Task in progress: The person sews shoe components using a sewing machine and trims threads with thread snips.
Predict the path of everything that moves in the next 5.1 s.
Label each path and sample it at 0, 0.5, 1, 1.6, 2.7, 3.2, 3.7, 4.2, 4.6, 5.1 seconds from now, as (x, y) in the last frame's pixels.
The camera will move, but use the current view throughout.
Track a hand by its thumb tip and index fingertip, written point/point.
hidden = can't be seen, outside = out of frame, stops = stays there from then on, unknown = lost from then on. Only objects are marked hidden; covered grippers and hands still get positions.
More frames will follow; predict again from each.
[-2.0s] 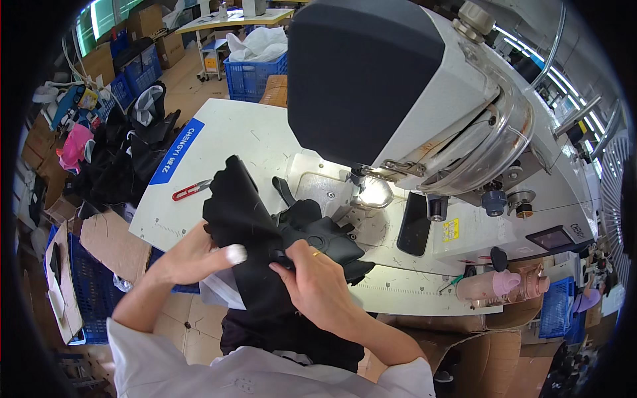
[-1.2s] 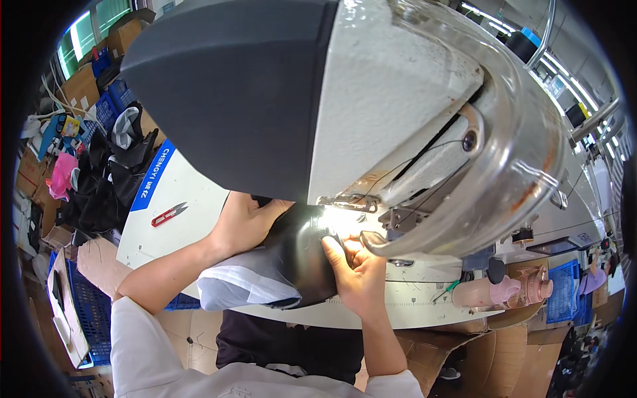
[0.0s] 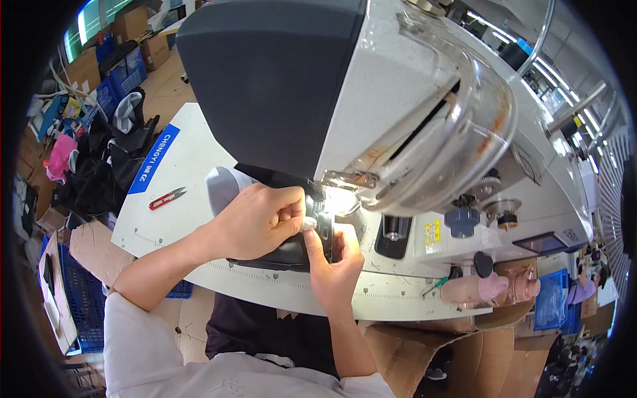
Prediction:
black shoe upper with white lining: (279, 239) (277, 243) (275, 241) (273, 237) (271, 220) (291, 242) (289, 251) (293, 244) (289, 238) (291, 235)
left hand: (303, 224)/(289, 222) (315, 211)/(295, 215) (319, 207)/(290, 222) (315, 204)/(291, 217) (338, 133)/(335, 138) (270, 220)/(275, 217) (307, 215)/(283, 212) (302, 207)/(284, 207) (309, 201)/(297, 194) (288, 198)/(299, 183)
right hand: (307, 232)/(318, 238) (308, 235)/(315, 233) (311, 228)/(316, 219) (308, 228)/(312, 222) (310, 223)/(318, 226) (319, 256)/(333, 263) (309, 260)/(322, 256) (311, 256)/(333, 226) (303, 252)/(328, 221) (304, 253)/(328, 227)

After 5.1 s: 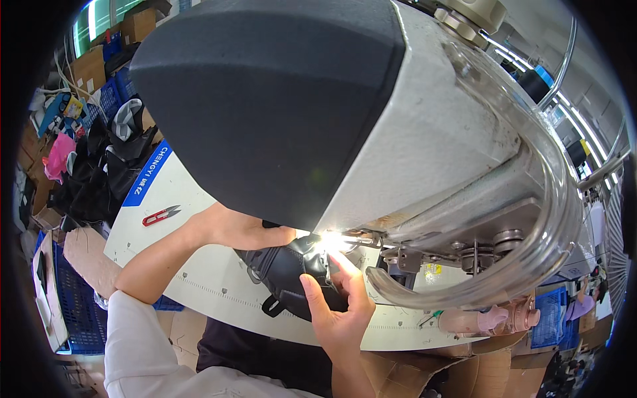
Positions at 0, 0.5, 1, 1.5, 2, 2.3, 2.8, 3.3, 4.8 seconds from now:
black shoe upper with white lining: (291, 269) (285, 264) (285, 260) (294, 268) (314, 278) (311, 275) (302, 270) (289, 264) (290, 253)
left hand: (290, 230)/(301, 215) (289, 220)/(297, 205) (289, 217)/(298, 197) (289, 224)/(294, 216) (290, 254)/(290, 247) (286, 243)/(288, 237) (283, 218)/(289, 208) (287, 207)/(293, 191) (290, 285)/(322, 263)
right hand: (303, 287)/(330, 262) (303, 270)/(331, 249) (305, 265)/(335, 243) (319, 271)/(339, 243) (345, 263)/(350, 246) (343, 267)/(348, 250) (341, 265)/(349, 250) (326, 255)/(338, 240) (360, 225)/(358, 218)

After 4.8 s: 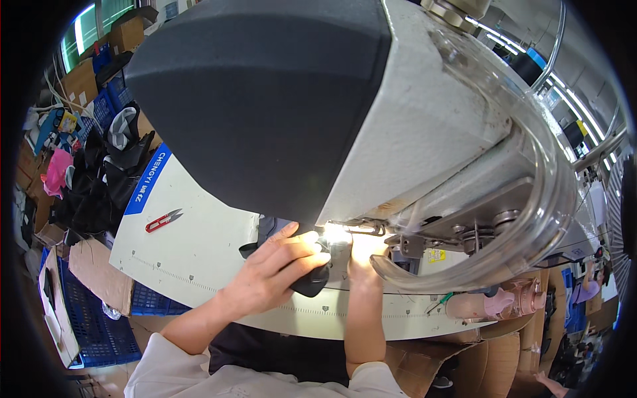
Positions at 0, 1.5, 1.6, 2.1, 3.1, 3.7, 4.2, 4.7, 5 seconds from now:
left hand: (296, 281)/(326, 256) (307, 287)/(324, 264) (318, 288)/(335, 267) (318, 284)/(334, 260) (281, 247)/(309, 242) (286, 243)/(305, 234) (287, 249)/(307, 241) (295, 248)/(311, 236) (294, 243)/(307, 230)

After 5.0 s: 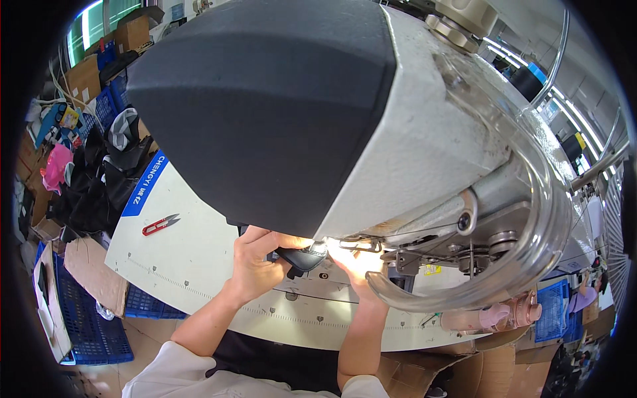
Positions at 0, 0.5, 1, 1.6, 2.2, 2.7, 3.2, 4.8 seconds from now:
black shoe upper with white lining: (300, 257) (304, 252) (303, 249) (297, 253) (300, 264) (302, 261) (304, 256) (231, 213)
left hand: (291, 253)/(304, 241) (294, 249)/(304, 238) (293, 248)/(303, 234) (294, 256)/(305, 244) (292, 261)/(306, 256) (285, 258)/(301, 254) (287, 251)/(302, 247) (211, 195)/(204, 172)
right hand: (337, 250)/(341, 246) (343, 256)/(348, 253) (334, 248)/(341, 246) (353, 250)/(366, 244) (351, 245)/(364, 225) (333, 251)/(344, 235) unknown

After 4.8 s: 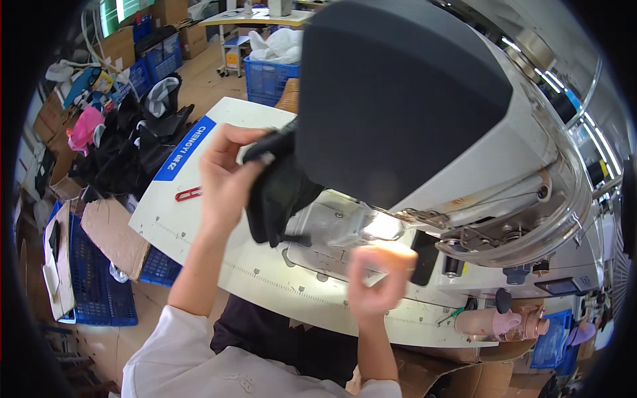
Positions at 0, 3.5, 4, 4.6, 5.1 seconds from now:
black shoe upper with white lining: (281, 187) (325, 264) (343, 297) (326, 304) (328, 306)
red thread snips: (192, 193) (192, 193) (194, 192) (232, 295) (240, 304)
right hand: (357, 250)/(362, 248) (368, 252)/(368, 253) (303, 341)/(309, 316) (291, 328)/(290, 331) (290, 329)/(290, 330)

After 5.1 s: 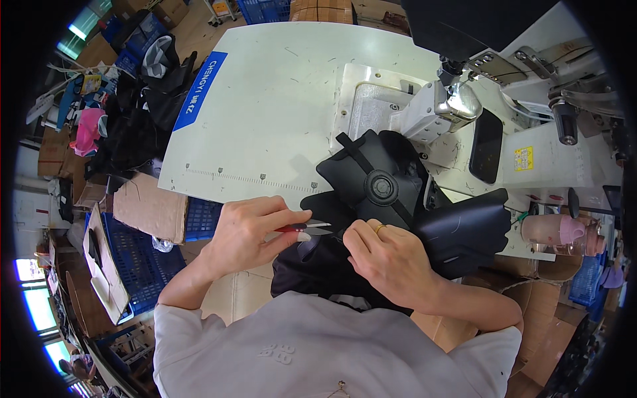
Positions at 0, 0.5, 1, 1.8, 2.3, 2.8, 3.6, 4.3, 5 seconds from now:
black shoe upper with white lining: (403, 211) (405, 217) (403, 212) (444, 214) (547, 342) hidden hidden hidden hidden
red thread snips: (302, 228) (295, 166) (334, 156) (409, 228) (279, 109) (284, 108) stops
black shoe upper with white lining: hidden hidden hidden hidden hidden (128, 149) (93, 171) (338, 174) (432, 173)
left hand: (285, 234)/(303, 216) (286, 176)/(297, 150) (328, 161)/(340, 146) (385, 233)/(413, 216) (265, 131)/(273, 100) (181, 148)/(162, 131) (88, 150)/(69, 137) (302, 123)/(339, 95) (405, 91)/(408, 97)
right hand: (363, 246)/(364, 247) (386, 274)/(388, 274) (387, 278)/(383, 275) (444, 228)/(506, 186) unknown

